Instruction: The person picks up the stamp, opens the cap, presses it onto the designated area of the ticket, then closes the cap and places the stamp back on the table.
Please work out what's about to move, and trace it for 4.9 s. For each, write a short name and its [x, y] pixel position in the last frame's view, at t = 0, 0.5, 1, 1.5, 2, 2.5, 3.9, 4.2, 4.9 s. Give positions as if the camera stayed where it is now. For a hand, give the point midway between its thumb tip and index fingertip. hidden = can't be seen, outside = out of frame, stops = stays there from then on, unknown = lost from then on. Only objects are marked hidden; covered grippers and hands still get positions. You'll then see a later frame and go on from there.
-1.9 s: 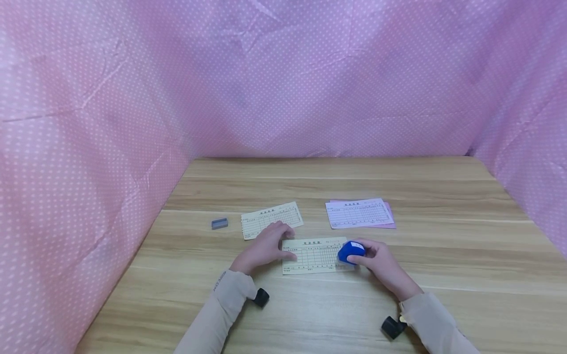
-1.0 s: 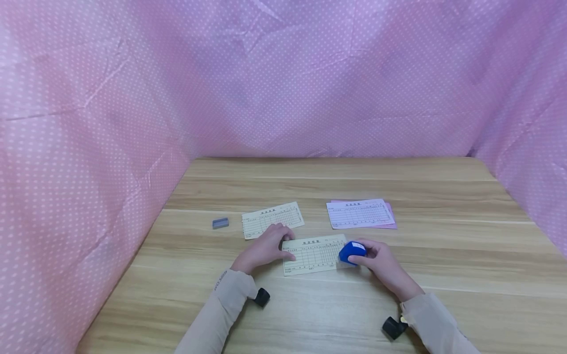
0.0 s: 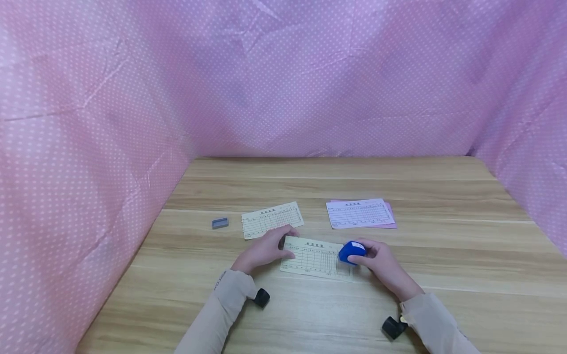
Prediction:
pale yellow ticket: [318, 258] [316, 257] [317, 259] [317, 256] [317, 252] [317, 247] [329, 227] [333, 223] [339, 214]
left hand: [296, 249] [296, 246] [294, 245] [294, 243] [294, 241] [293, 238] [304, 221] [308, 218] [314, 211]

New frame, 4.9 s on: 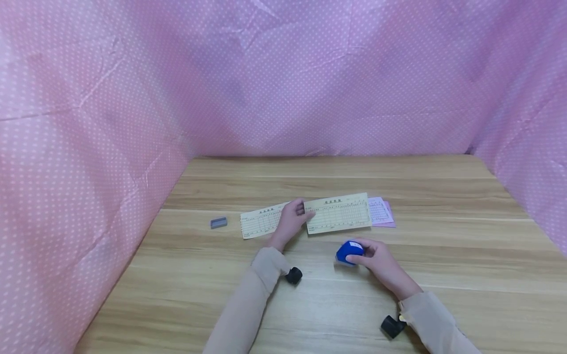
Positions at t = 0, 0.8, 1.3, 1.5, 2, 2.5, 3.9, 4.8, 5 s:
pale yellow ticket: [338, 213] [347, 206] [350, 205] [353, 206] stops
left hand: [313, 210] [323, 204] [326, 204] stops

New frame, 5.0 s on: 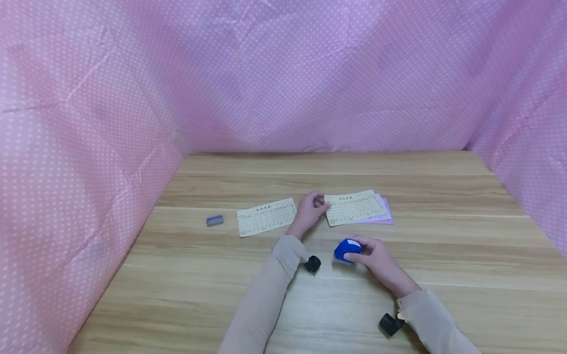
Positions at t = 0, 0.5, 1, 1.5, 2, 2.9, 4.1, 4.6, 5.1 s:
left hand: [328, 201] [327, 200] [327, 200] [328, 198] [330, 200] [316, 204] [288, 203] [267, 206] [254, 207]

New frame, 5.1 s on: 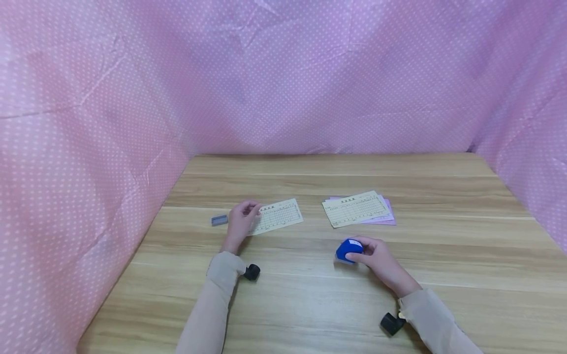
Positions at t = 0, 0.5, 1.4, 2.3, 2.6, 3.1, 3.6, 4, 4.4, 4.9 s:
left hand: [258, 207] [251, 208] [249, 213] [251, 216] [250, 215] stops

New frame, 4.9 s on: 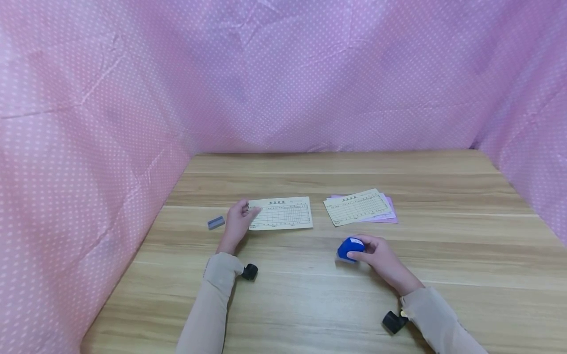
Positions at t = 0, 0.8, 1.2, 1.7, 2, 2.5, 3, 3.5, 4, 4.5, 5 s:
pale yellow ticket: [280, 213] [287, 218] [292, 221] [297, 227] [297, 227] [299, 228] [302, 235] [305, 244] [312, 260] stops
left hand: [254, 211] [258, 215] [262, 218] [267, 221] [267, 222] [271, 223] [279, 226] [286, 232] [297, 243] [297, 255] [297, 253]

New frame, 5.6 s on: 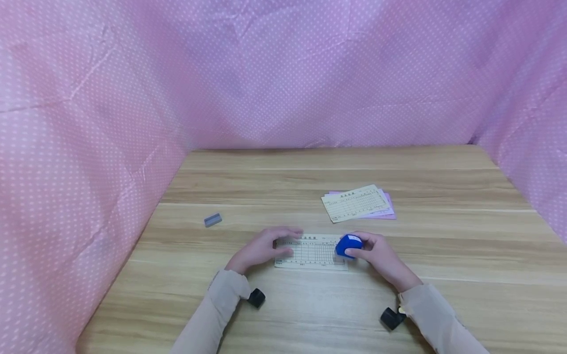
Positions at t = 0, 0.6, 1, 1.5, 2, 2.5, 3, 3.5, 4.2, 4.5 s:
blue stamp: [349, 246] [348, 247] [346, 248] [342, 252] stops
right hand: [344, 244] [343, 245] [340, 248] [333, 256] stops

